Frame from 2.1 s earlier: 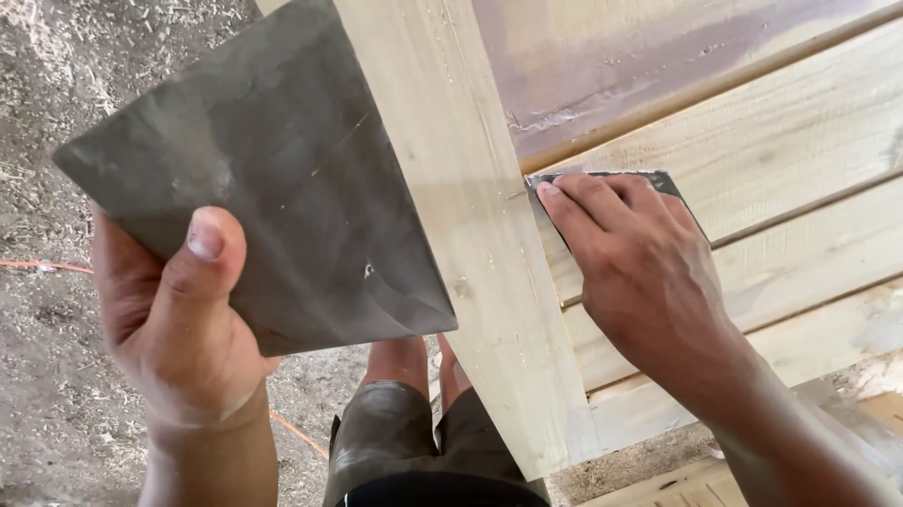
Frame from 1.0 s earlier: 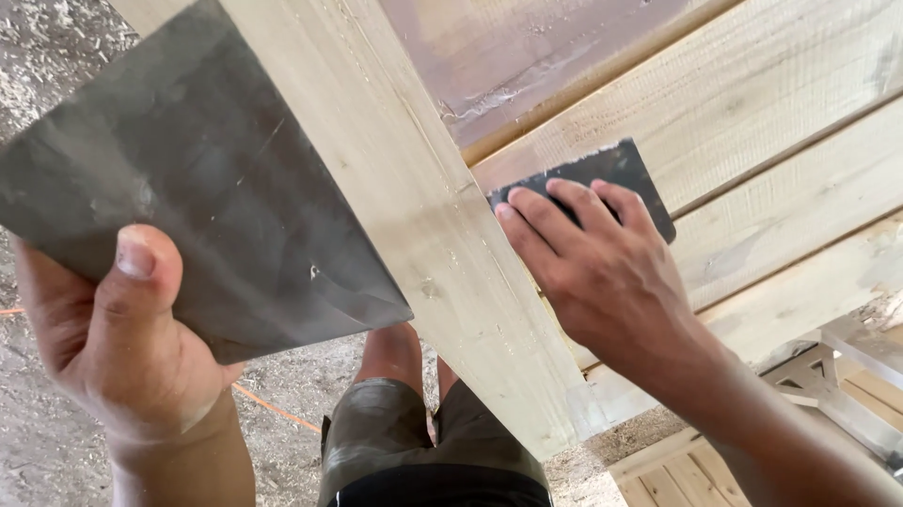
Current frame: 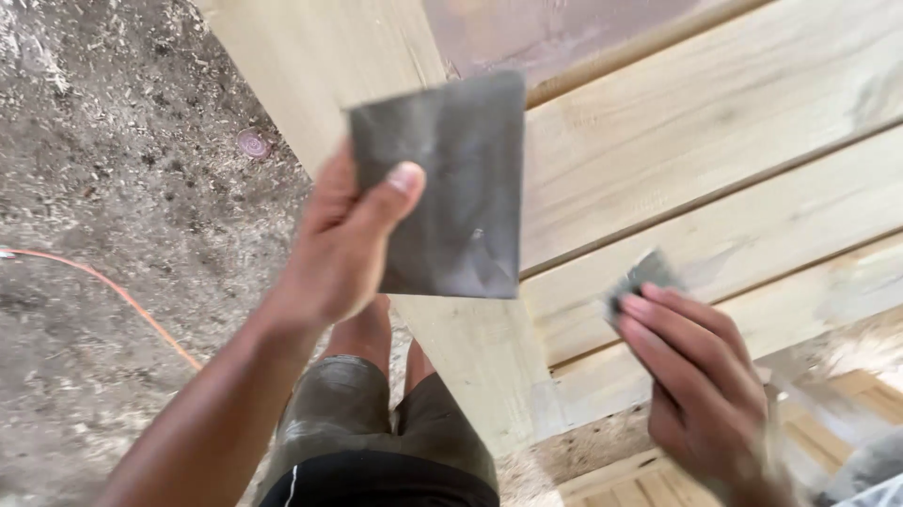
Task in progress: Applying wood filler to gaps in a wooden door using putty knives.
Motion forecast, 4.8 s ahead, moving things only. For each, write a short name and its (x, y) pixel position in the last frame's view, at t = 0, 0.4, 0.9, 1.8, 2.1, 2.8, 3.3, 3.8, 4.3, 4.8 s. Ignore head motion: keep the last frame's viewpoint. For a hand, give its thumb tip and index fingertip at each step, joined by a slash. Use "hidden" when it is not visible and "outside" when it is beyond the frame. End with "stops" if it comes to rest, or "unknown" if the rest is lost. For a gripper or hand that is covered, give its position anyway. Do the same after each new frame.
large gray putty scraper blade: (444, 190) (578, 305) outside outside hidden outside hidden hidden hidden hidden
small dark putty scraper blade: (642, 289) (645, 493) outside outside outside outside outside outside outside hidden
left hand: (405, 174)/(424, 143) (534, 275)/(554, 229) outside/(618, 456) outside unknown
right hand: (648, 337)/(633, 320) (639, 474)/(675, 471) outside outside outside outside outside unknown

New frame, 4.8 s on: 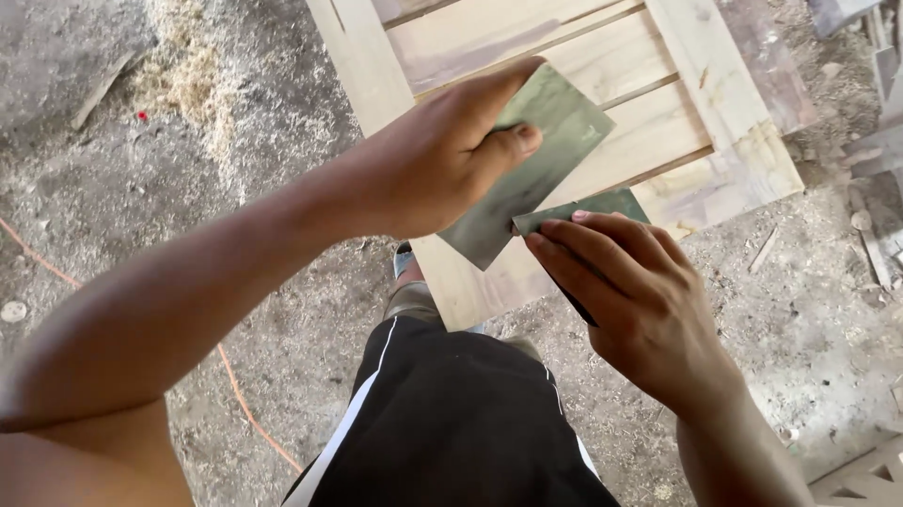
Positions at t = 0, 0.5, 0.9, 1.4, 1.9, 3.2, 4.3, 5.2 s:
large gray putty scraper blade: (525, 162) (333, 185) (349, 272) (349, 276) (342, 283) (344, 290) (334, 297) (336, 296)
small dark putty scraper blade: (586, 239) (512, 270) (484, 234) (491, 234) (502, 227) (514, 235) (496, 212) (538, 278)
left hand: (538, 124)/(541, 40) (314, 170)/(314, 146) (326, 267)/(330, 258) (327, 271)/(331, 261) (321, 278)/(325, 266) (323, 286)/(320, 274) (312, 296)/(310, 285) (315, 293)/(309, 284)
right hand: (578, 272)/(533, 234) (540, 268)/(502, 255) (507, 229)/(478, 227) (493, 241)/(477, 232) (482, 245)/(471, 231) (498, 250)/(485, 238) (492, 218)/(477, 213) (520, 306)/(501, 292)

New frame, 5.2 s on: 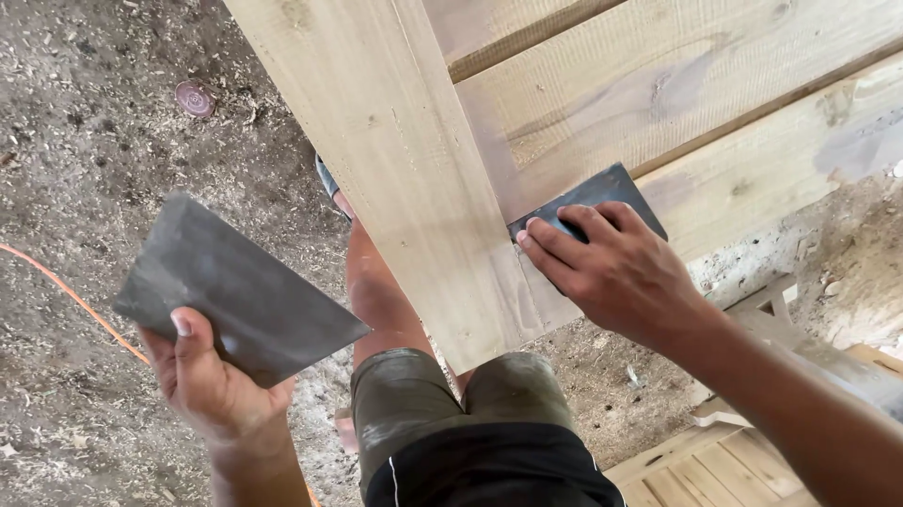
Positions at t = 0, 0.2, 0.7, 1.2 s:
large gray putty scraper blade: (233, 292) (239, 299) (545, 328) hidden
small dark putty scraper blade: (593, 214) (597, 205) outside outside
left hand: (185, 309)/(168, 278) (200, 322)/(184, 283) (480, 313)/(482, 248) unknown
right hand: (558, 260)/(526, 235) (574, 259)/(537, 236) outside outside

